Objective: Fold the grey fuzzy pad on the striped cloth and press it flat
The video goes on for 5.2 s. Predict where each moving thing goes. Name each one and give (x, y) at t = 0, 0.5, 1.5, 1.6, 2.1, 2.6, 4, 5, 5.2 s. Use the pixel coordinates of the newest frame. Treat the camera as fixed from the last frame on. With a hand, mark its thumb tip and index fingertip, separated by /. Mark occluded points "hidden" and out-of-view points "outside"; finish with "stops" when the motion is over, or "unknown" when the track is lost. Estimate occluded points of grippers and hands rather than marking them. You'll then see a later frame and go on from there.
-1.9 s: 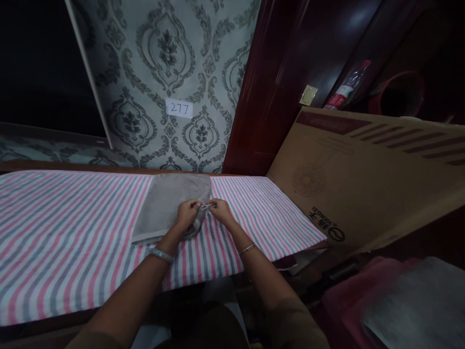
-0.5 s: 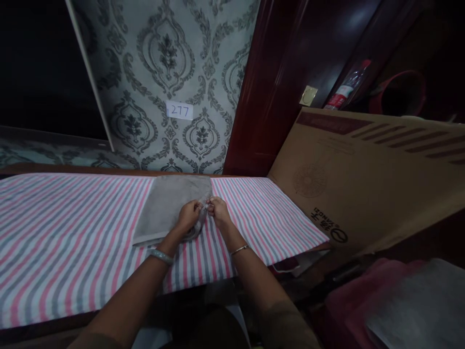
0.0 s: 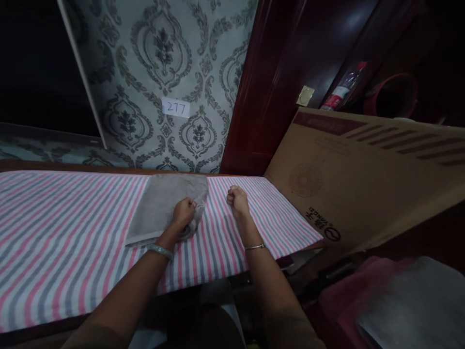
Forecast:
right hand: (226, 191)/(229, 192) (203, 206)/(204, 204) (201, 208)/(201, 208) (201, 208)/(202, 209) (203, 205)/(204, 209) (204, 206)/(205, 207) (200, 210)/(202, 212) stops

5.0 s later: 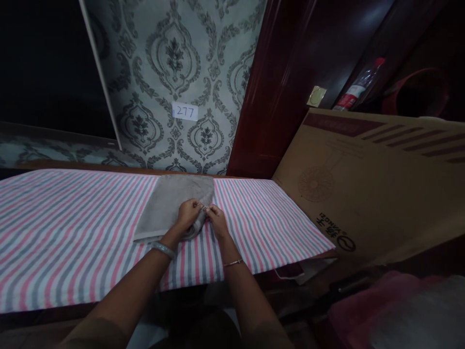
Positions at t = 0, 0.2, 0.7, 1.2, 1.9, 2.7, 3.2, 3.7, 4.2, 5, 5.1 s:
left hand: (200, 206)/(201, 207) (199, 206)/(200, 208) (198, 204)/(199, 206) (205, 205)/(203, 208) (204, 208)/(202, 210) (204, 209)/(199, 212) (207, 210)/(207, 208) (207, 210)/(206, 213) (204, 210)/(201, 213) (211, 212)/(215, 210) (210, 211)/(213, 213)
right hand: (205, 208)/(206, 213) (205, 210)/(206, 214) (208, 210)/(207, 212) (209, 210)/(209, 213) (208, 210)/(209, 211) (208, 206)/(208, 207) (215, 205)/(216, 208) (213, 204)/(213, 206) (211, 202)/(212, 204) (220, 204)/(220, 208) (220, 204)/(220, 208)

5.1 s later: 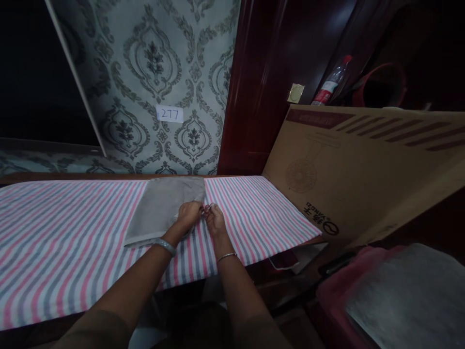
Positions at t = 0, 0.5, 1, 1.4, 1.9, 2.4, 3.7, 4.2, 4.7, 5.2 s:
left hand: (202, 210)/(204, 212) (200, 210)/(201, 214) (199, 209)/(201, 213) (199, 203)/(199, 208) (198, 200)/(198, 203) (195, 201)/(197, 201) (198, 206)/(200, 206) stops
right hand: (210, 203)/(211, 207) (205, 212)/(206, 214) (222, 260)/(220, 264) (257, 272)/(248, 255) (203, 213)/(203, 204) (204, 204)/(205, 206) (205, 204)/(206, 206) (206, 206)/(206, 207) (206, 206)/(205, 208) (205, 209)/(205, 211)

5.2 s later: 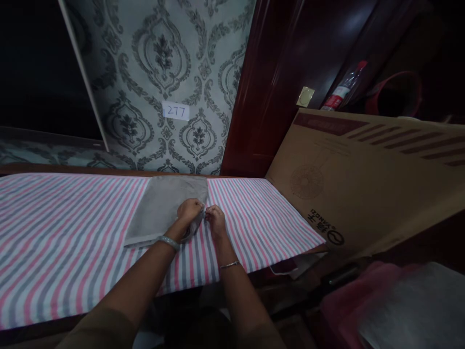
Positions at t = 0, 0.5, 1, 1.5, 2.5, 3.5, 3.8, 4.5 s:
right hand: (209, 211)/(208, 213) (211, 208)/(211, 209) (206, 208)/(207, 204) (203, 209)/(202, 209) (205, 209)/(204, 210) (214, 205)/(212, 206) (215, 205)/(213, 206) (218, 204)/(215, 205)

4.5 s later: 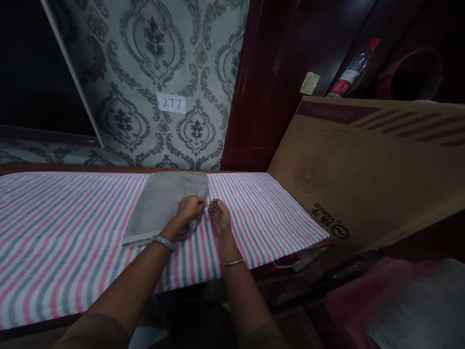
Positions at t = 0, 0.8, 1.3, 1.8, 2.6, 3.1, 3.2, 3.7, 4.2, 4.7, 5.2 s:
left hand: (202, 205)/(205, 206) (204, 207)/(207, 207) (202, 207)/(204, 207) (201, 207)/(204, 208) (199, 208)/(201, 212) (201, 203)/(201, 207) (201, 201)/(201, 206) (190, 189)/(192, 186) (187, 207)/(185, 203) (196, 201)/(201, 199) (198, 207)/(198, 198)
right hand: (218, 200)/(215, 201) (218, 200)/(214, 201) (204, 208)/(204, 203) (208, 207)/(207, 207) (215, 204)/(214, 205) (223, 210)/(222, 217) (236, 222)/(235, 231) (258, 251)/(252, 253) (205, 213)/(204, 207) (212, 210)/(213, 212) (205, 202)/(208, 207)

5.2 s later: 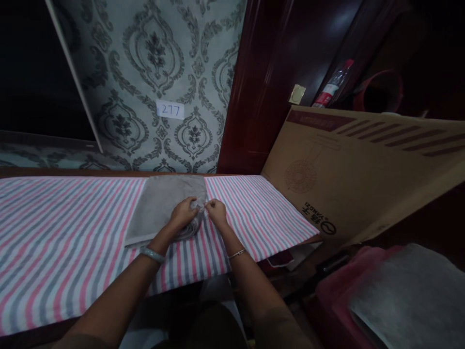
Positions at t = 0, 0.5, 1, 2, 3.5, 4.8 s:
left hand: (197, 209)/(197, 200) (196, 206)/(196, 203) (196, 209)/(196, 207) (196, 204)/(198, 202) (171, 218)/(167, 207) (184, 212)/(183, 201)
right hand: (204, 204)/(207, 208) (209, 201)/(206, 202) (186, 212)/(193, 202) (214, 203)/(202, 202) (195, 216)/(200, 204) (188, 204)/(185, 196)

